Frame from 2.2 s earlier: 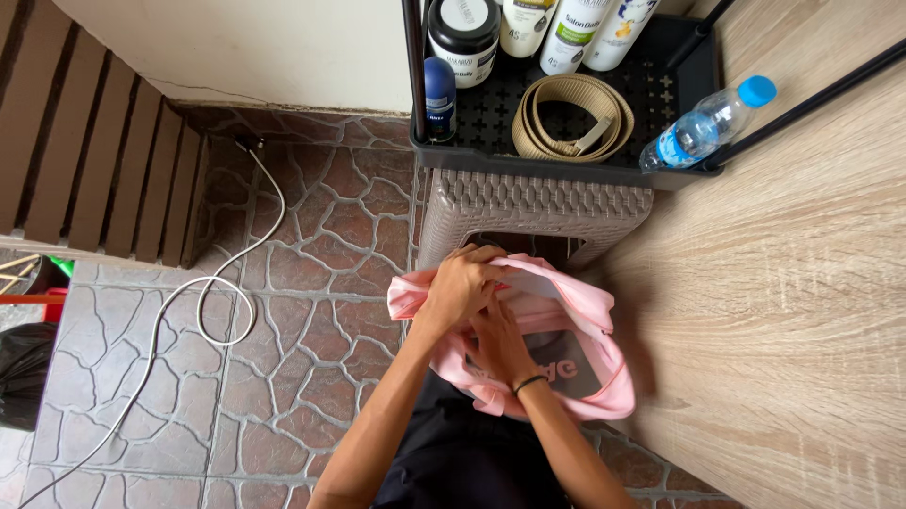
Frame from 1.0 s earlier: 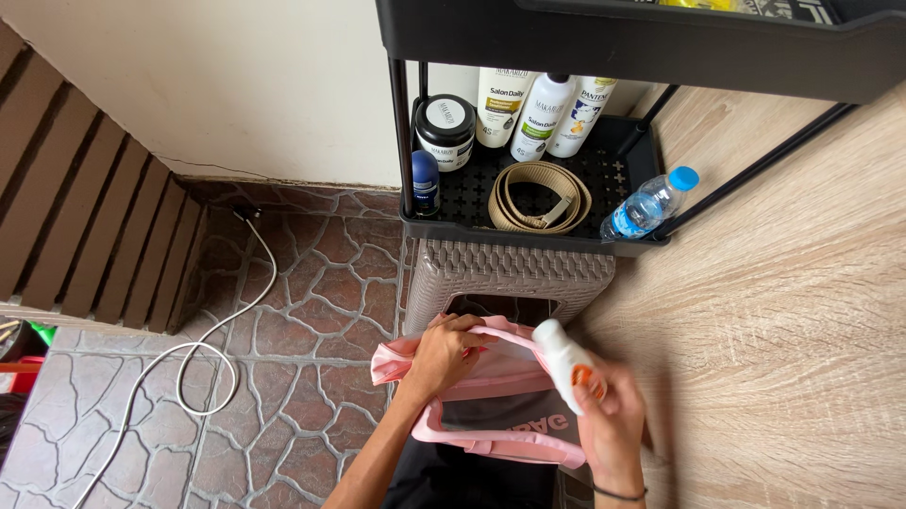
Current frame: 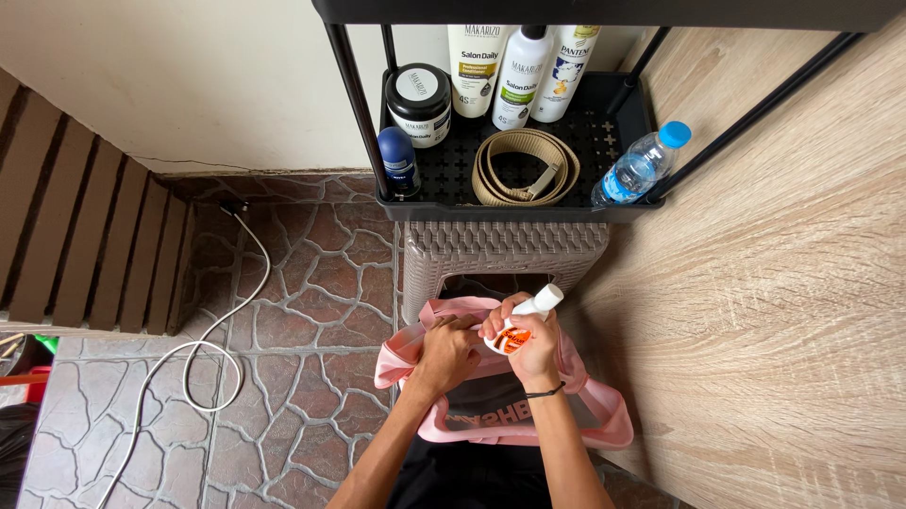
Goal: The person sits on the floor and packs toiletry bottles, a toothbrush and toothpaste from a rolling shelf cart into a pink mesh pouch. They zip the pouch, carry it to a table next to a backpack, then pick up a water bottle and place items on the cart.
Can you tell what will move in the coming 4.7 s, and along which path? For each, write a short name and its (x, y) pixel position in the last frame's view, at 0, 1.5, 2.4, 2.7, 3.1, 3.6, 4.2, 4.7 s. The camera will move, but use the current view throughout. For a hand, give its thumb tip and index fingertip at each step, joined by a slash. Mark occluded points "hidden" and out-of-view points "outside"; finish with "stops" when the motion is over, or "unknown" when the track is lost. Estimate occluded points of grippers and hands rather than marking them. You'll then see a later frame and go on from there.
small white bottle with orange label: (521, 322) (551, 113) (592, 81) (589, 75) (590, 73) (595, 72) (604, 73) (606, 127)
right hand: (515, 319)/(509, 315) (563, 106)/(605, 49) (611, 72)/(614, 42) (610, 62)/(610, 37) (611, 58)/(613, 31) (604, 64)/(619, 31) (606, 105)/(614, 71) (634, 155)/(628, 106)

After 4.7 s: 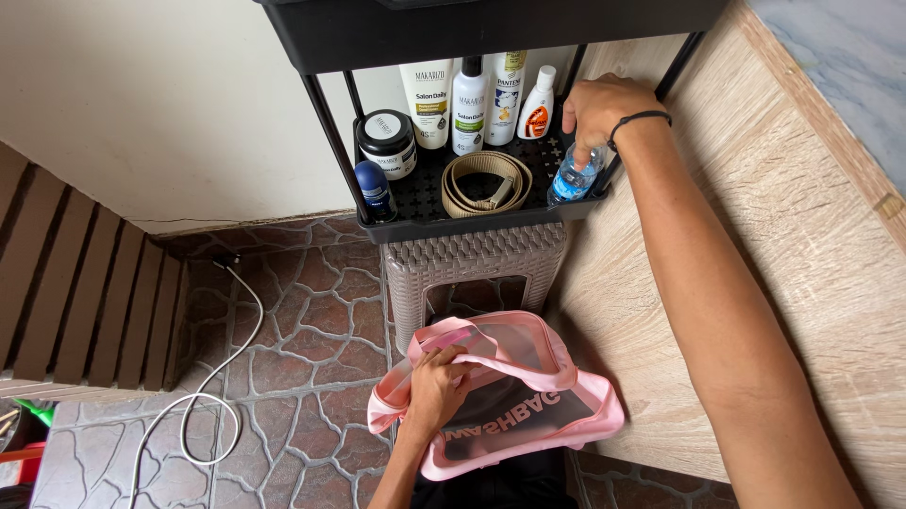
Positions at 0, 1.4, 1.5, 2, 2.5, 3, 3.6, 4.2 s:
pink mesh washbag: (495, 393) (493, 388) (492, 390) (485, 376) (495, 377) (503, 387) (500, 387) (503, 403)
bright pink tube with green cap: hidden hidden hidden (466, 355) (466, 355) (466, 355) (475, 369) (484, 383)
left hand: (466, 375)/(476, 364) (463, 371)/(471, 362) (462, 363)/(471, 353) (456, 339)/(468, 331) (442, 319)/(455, 306) (470, 331)/(496, 322) (474, 333)/(494, 320) (486, 340)/(496, 328)
right hand: (582, 167)/(572, 127) (553, 139)/(564, 111) (549, 126)/(561, 105) (498, 344)/(498, 335) (498, 474)/(512, 464) (475, 388)/(465, 361) (471, 359)/(466, 335) (497, 379)/(496, 367)

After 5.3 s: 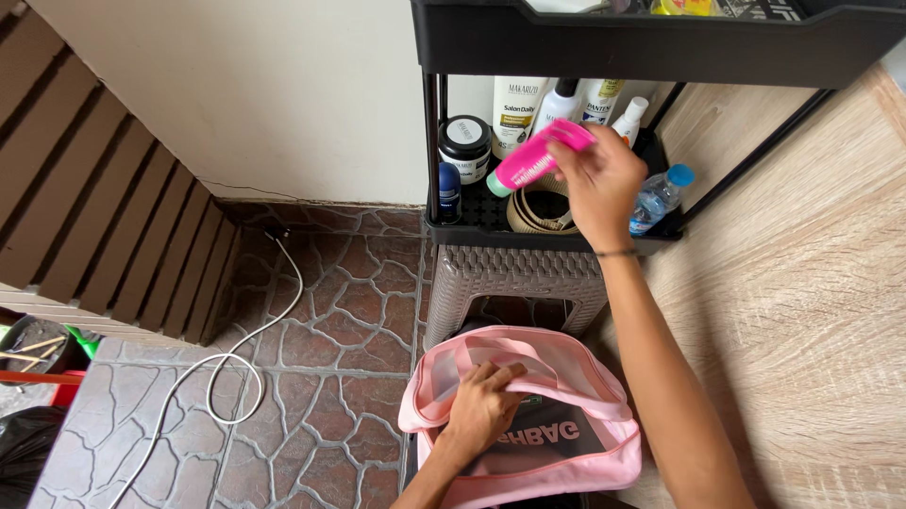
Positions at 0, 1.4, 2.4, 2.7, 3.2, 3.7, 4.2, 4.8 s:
bright pink tube with green cap: (538, 157) (501, 142) stops
left hand: (520, 402)/(515, 402) (503, 408)/(508, 397) stops
right hand: (555, 144)/(564, 134) (509, 154)/(511, 145) (511, 155)/(514, 154) (511, 156)/(512, 153) (510, 157)/(512, 155) (521, 154)/(524, 155) (528, 174)/(543, 161) (512, 214)/(534, 178)

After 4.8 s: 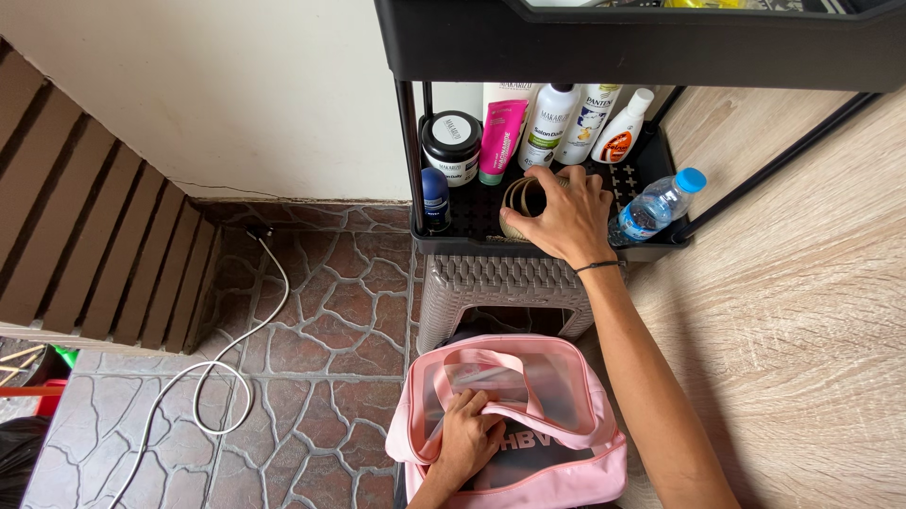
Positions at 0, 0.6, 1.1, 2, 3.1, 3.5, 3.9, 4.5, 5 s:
pink mesh washbag: (508, 421) (508, 422) (507, 421) (494, 414) (492, 407) (483, 411) (491, 416) stops
green toothbrush: hidden hidden hidden hidden (465, 401) (465, 401) (448, 411) (450, 417) (456, 412)
left hand: (499, 426)/(501, 418) (499, 426)/(501, 418) (500, 423)/(503, 412) (472, 409)/(489, 405) (467, 363)/(481, 356) (464, 358)/(480, 354) (463, 368)/(480, 361) (465, 370)/(483, 363) (467, 362)/(495, 355)
right hand: (506, 218)/(529, 179) (510, 199)/(534, 194) (518, 194)/(530, 188) (515, 190)/(525, 179) (556, 189)/(556, 182) (512, 335)/(508, 329) (456, 428)/(452, 395) (456, 421)/(461, 409) (451, 389)/(454, 383)

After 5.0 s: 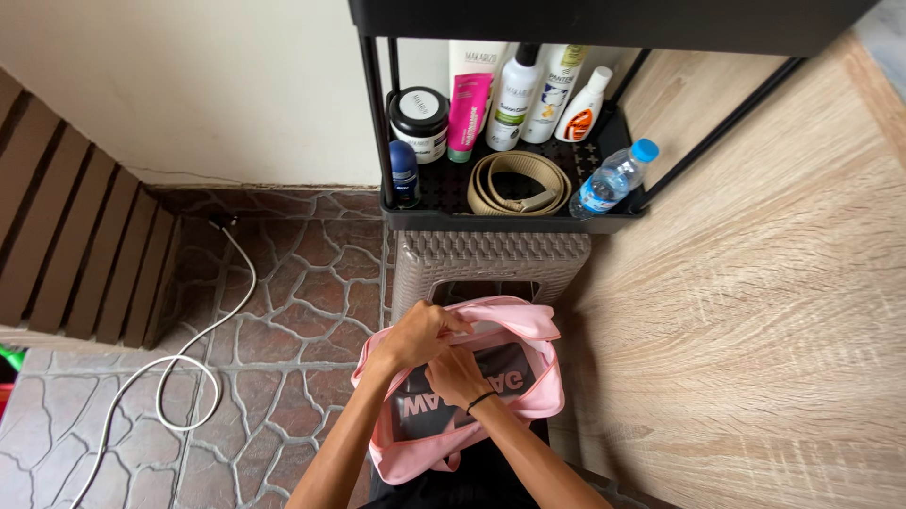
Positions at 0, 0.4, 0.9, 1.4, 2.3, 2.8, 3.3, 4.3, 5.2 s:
pink mesh washbag: (462, 386) (460, 385) (472, 393) (472, 398) (474, 416) (483, 438) (481, 508) outside outside
green toothbrush: (434, 386) (439, 381) (445, 375) (513, 371) (558, 335) (646, 248) hidden hidden hidden
left hand: (443, 333)/(470, 325) (448, 335)/(472, 323) (448, 344)/(470, 333) (447, 342)/(466, 331) (482, 439)/(493, 411) (484, 428)/(496, 417) unknown
right hand: (428, 366)/(431, 361) (425, 357)/(430, 358) (442, 382)/(437, 363) (508, 380)/(497, 371) (567, 332)/(542, 316) (672, 258)/(626, 249) unknown

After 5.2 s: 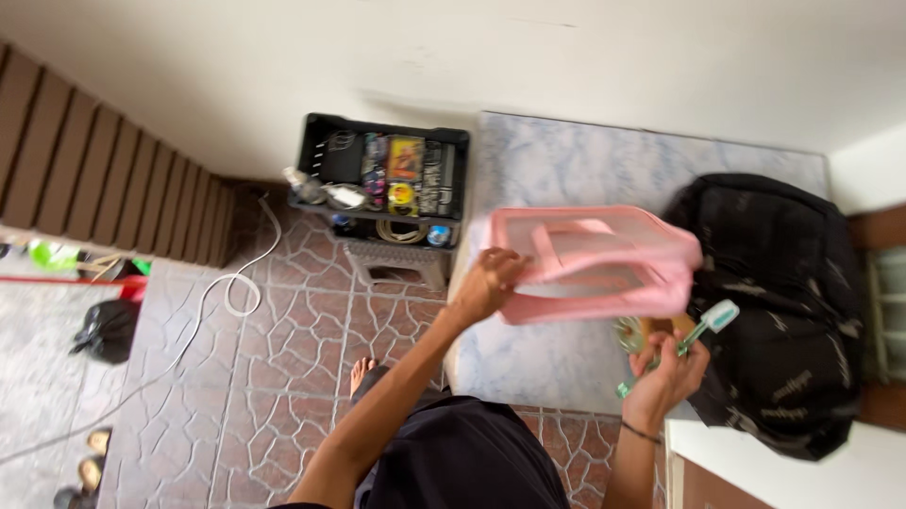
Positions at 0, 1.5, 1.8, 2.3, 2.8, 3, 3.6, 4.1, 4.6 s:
pink mesh washbag: (587, 263) (505, 281) (505, 281) hidden hidden hidden hidden hidden hidden
green toothbrush: (682, 346) (401, 278) (406, 259) (408, 250) stops
coiled beige belt: (402, 230) (402, 230) (379, 239) (378, 244) (376, 241) (369, 240) (362, 236) stops
left hand: (512, 282)/(529, 257) (364, 269)/(367, 261) (377, 256)/(374, 247) (378, 258)/(368, 251) (378, 256)/(366, 248) (377, 256)/(366, 250) (377, 249)/(364, 248) (372, 247)/(369, 236) (373, 242)/(364, 244)
right hand: (669, 337)/(673, 336) (395, 292)/(399, 285) (402, 270)/(407, 261) (403, 259)/(404, 254) stops

